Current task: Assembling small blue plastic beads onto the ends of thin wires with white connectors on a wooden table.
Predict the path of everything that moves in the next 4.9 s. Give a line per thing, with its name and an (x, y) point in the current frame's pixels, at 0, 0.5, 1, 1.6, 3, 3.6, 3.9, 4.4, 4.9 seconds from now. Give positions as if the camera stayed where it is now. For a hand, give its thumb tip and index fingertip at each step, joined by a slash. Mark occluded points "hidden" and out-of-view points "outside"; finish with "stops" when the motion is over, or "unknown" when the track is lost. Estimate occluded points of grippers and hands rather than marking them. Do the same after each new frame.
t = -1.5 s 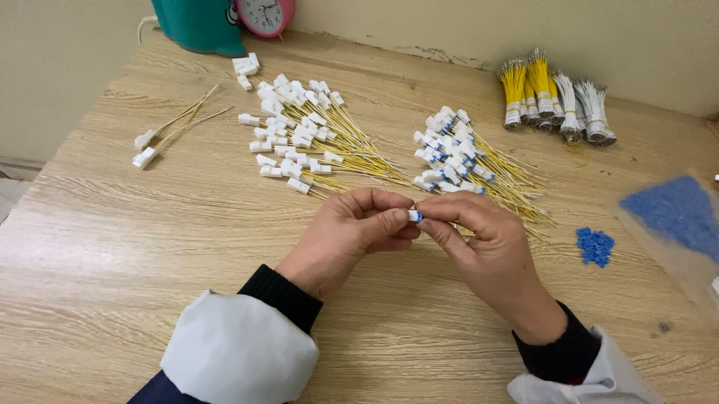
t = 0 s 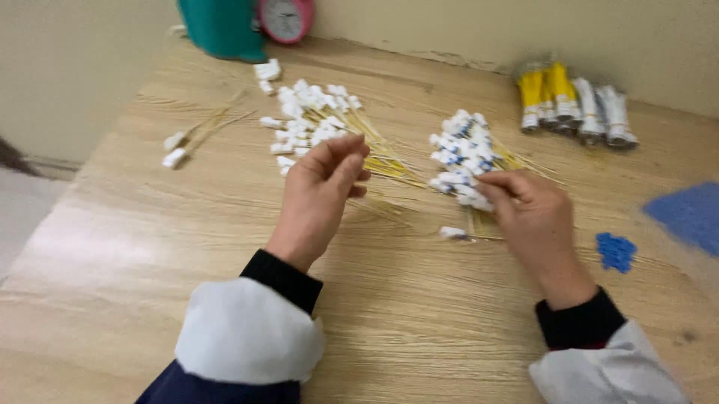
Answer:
yellow and white wire with white connector: (316, 185) (316, 185) (368, 193) (374, 192) (386, 200) (422, 225) stops
small blue plastic bead: hidden hidden hidden hidden (602, 258) (440, 200) (427, 206) hidden hidden
left hand: (358, 159)/(363, 141) (295, 143)/(300, 124) (367, 157)/(370, 143) (371, 175)/(371, 183) (381, 186)/(387, 188) (426, 209)/(429, 205) (423, 206)/(426, 200) (421, 211)/(423, 206) (415, 214)/(421, 212)
right hand: (484, 184)/(480, 179) (354, 212)/(355, 204) (399, 200)/(403, 199) (631, 275)/(628, 272) (612, 263)/(606, 266) (445, 209)/(442, 193) (432, 213)/(428, 204) (426, 212)/(418, 201) (424, 217)/(423, 215)

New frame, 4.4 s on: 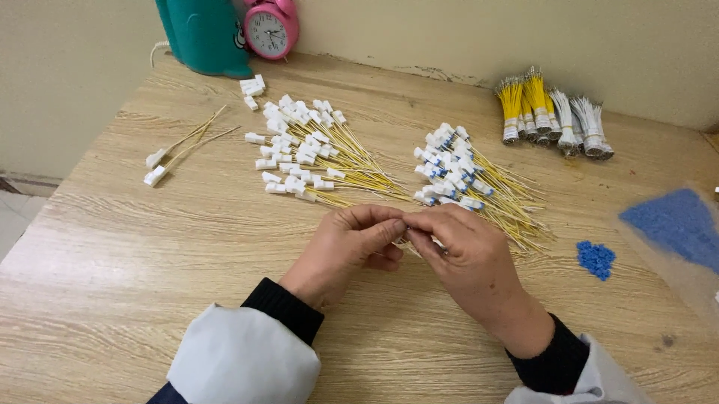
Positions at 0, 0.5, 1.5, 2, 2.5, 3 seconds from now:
yellow and white wire with white connector: (403, 236) (403, 238) (407, 224) (409, 227) (415, 220) hidden
left hand: (405, 224)/(407, 218) (399, 227)/(405, 224) (395, 216)/(399, 209) (401, 220)/(401, 217) (408, 222)/(406, 213) (232, 141)/(228, 136)
right hand: (409, 225)/(400, 215) (407, 230)/(405, 228) (414, 228)/(415, 220) (412, 229)/(413, 225) (422, 223)/(418, 216) (366, 198)/(360, 185)

